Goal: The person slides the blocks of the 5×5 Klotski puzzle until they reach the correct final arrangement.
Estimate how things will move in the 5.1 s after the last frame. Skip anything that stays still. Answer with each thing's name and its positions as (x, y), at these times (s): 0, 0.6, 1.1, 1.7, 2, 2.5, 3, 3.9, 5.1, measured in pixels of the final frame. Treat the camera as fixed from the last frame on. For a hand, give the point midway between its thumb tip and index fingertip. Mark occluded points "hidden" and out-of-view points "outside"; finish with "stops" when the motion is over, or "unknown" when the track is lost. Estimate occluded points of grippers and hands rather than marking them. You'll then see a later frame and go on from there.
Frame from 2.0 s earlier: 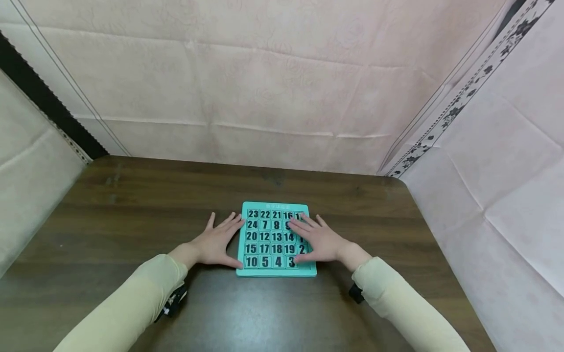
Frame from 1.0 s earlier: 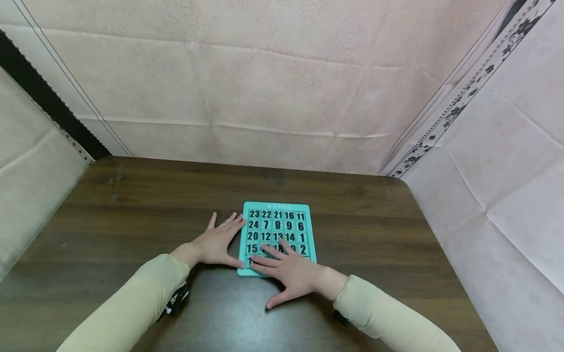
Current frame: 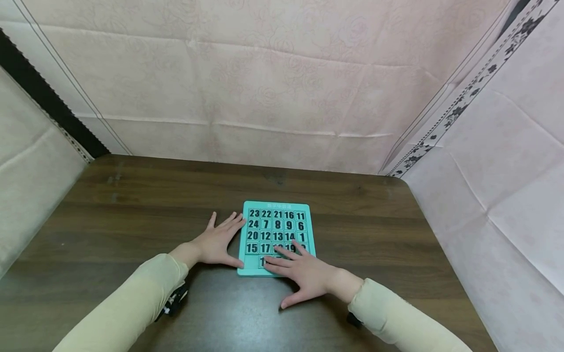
teal number tile 15: (252, 248) (252, 248) (252, 248) (252, 248) (252, 253) (252, 261) stops
teal number tile 20: (253, 236) (253, 236) (253, 236) (253, 236) (253, 240) (252, 248) stops
teal number tile 24: (253, 224) (253, 224) (253, 224) (253, 224) (253, 228) (253, 235) stops
teal number tile 22: (266, 213) (266, 213) (266, 213) (266, 213) (266, 213) (266, 213) (266, 213) (258, 213) (255, 213)

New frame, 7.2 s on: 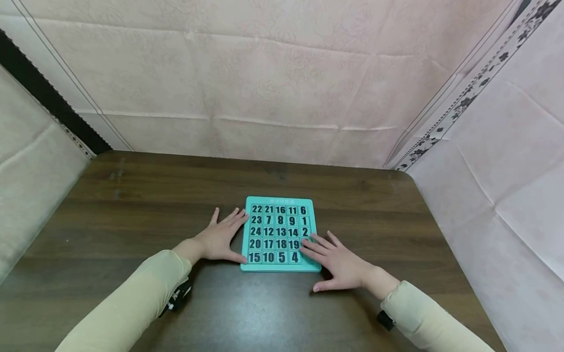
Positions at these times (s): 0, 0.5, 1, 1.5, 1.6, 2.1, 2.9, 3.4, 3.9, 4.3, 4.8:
teal number tile 10: (268, 257) (268, 257) (268, 257) (268, 257) (268, 257) (268, 257) (268, 257) (268, 257) (268, 258) (277, 258) (281, 258)
teal number tile 4: (294, 257) (297, 257) (302, 258) (307, 258) hidden hidden hidden hidden hidden hidden hidden
right hand: (304, 268) (299, 279) unknown

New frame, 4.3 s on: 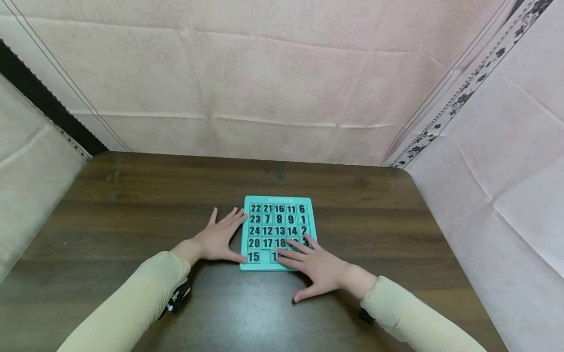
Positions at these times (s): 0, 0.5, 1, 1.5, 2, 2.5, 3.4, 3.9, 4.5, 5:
teal number tile 15: (254, 257) (254, 257) (253, 257) (258, 257) (263, 257) (268, 257) stops
teal number tile 20: (254, 243) (254, 243) (254, 243) (254, 243) (254, 243) (254, 243) hidden hidden (254, 257) (254, 257)
right hand: (282, 278) (281, 276) (260, 277) unknown

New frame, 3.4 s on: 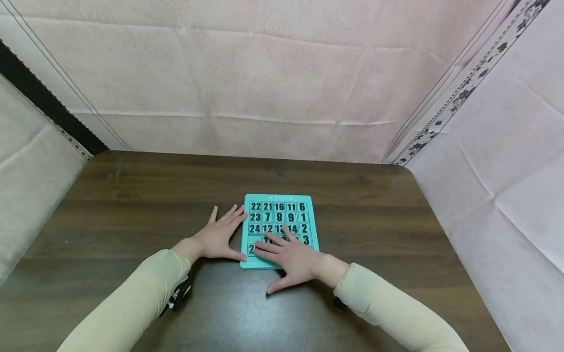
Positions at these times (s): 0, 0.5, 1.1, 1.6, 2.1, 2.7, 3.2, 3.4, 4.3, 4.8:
teal number tile 24: (255, 229) (255, 229) (255, 229) hidden hidden (254, 241) stops
teal number tile 23: (255, 217) (255, 217) (255, 217) (255, 217) (255, 217) (255, 217) hidden hidden (254, 229) (255, 229)

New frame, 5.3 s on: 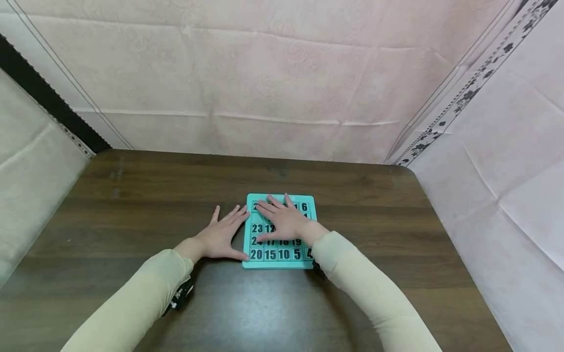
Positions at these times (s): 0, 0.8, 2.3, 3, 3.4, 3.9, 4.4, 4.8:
teal number tile 21: (270, 206) (270, 206) hidden (258, 206) stops

